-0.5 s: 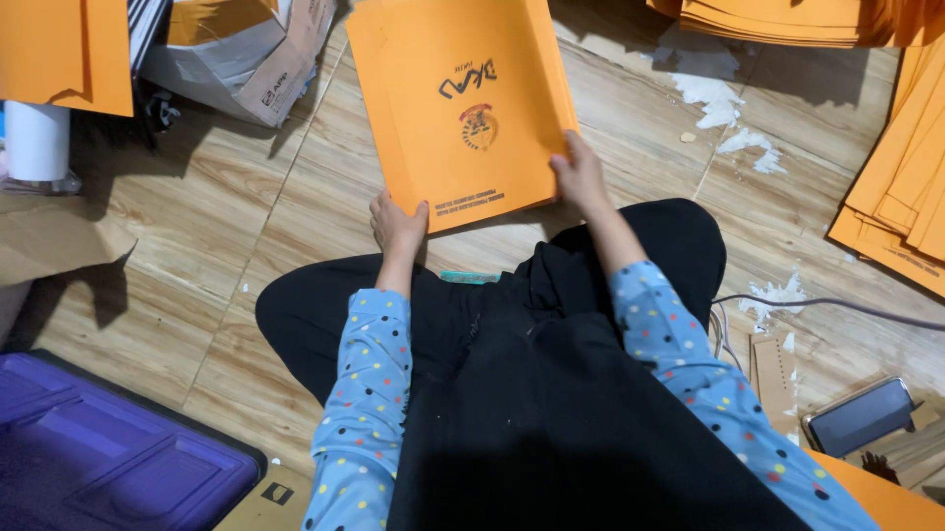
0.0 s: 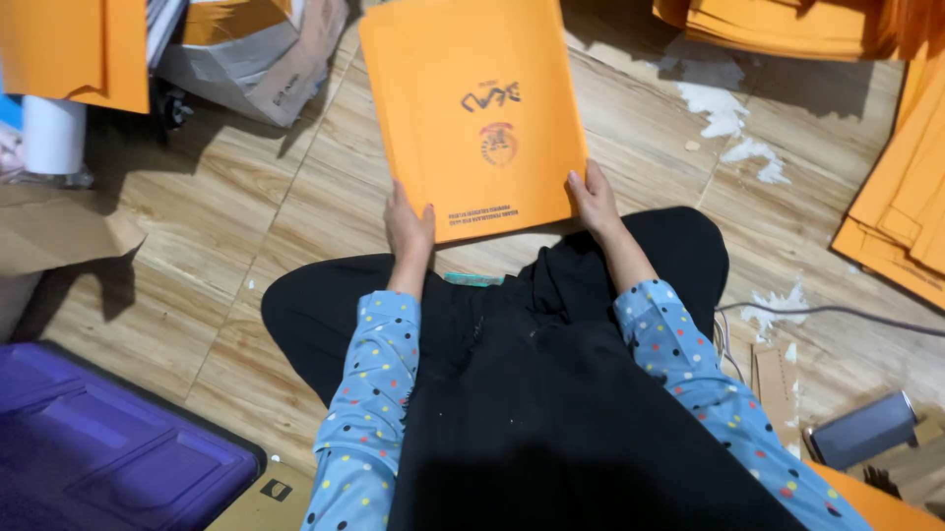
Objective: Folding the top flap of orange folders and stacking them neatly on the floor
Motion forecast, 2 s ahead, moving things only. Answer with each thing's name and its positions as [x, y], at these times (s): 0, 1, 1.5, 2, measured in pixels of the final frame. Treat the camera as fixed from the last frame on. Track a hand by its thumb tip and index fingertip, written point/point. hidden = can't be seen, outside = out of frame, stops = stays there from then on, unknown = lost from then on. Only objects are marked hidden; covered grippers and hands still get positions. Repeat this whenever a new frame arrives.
left hand: [428, 206]/[396, 178] [432, 218]/[426, 216] [424, 211]/[400, 198] [426, 214]/[417, 205]
right hand: [574, 170]/[570, 164] [564, 182]/[570, 164] [595, 167]/[588, 151] [579, 179]/[583, 172]

